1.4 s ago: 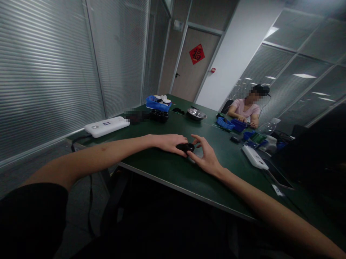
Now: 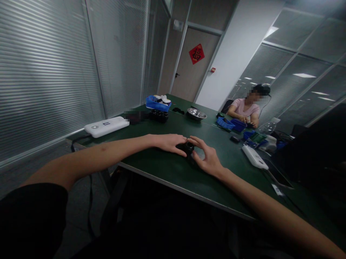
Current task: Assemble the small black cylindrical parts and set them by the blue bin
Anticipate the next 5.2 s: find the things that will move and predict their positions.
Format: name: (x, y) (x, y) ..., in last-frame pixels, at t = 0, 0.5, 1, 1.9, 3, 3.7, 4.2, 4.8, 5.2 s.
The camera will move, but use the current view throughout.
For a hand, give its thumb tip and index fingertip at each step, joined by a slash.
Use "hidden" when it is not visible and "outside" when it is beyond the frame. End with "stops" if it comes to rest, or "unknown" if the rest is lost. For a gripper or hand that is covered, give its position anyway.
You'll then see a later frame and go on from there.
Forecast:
right hand: (193, 153)/(191, 137) (191, 152)/(190, 138) (191, 153)/(189, 149) stops

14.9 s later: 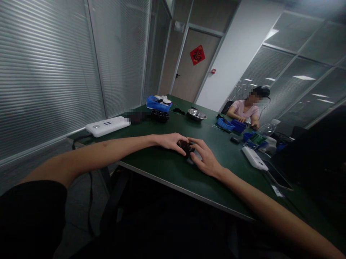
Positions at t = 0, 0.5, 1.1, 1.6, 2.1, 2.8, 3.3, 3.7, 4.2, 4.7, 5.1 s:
right hand: (191, 154)/(188, 150) (192, 154)/(188, 150) (190, 154)/(188, 151) (191, 154)/(189, 148) (192, 153)/(190, 145) (191, 153)/(190, 144) stops

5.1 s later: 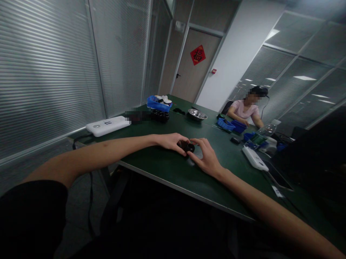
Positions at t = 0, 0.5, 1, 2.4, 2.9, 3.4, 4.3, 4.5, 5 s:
round black cap: (191, 148) (191, 148) (191, 148) (192, 148) (197, 143) (195, 146) stops
left hand: (185, 156)/(192, 148) (185, 156)/(192, 149) (185, 156)/(192, 148) (186, 156)/(191, 149) (186, 156)/(190, 150) (183, 153)/(188, 145) (186, 155)/(188, 142) stops
right hand: (190, 153)/(190, 142) (190, 153)/(190, 141) (190, 153)/(190, 141) (191, 155)/(188, 143) (200, 142)/(196, 139) (197, 143)/(191, 144) (191, 151)/(194, 142) stops

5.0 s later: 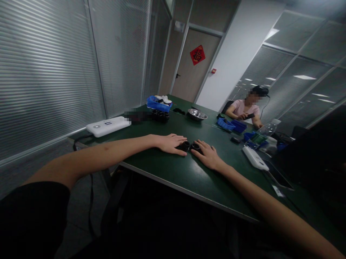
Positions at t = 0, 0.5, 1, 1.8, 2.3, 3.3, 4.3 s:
right hand: (192, 150)/(194, 142) (192, 150)/(194, 142) (193, 151)/(194, 142) (195, 150)/(194, 139) (193, 151)/(183, 136) (190, 152)/(183, 139) (190, 155)/(188, 136)

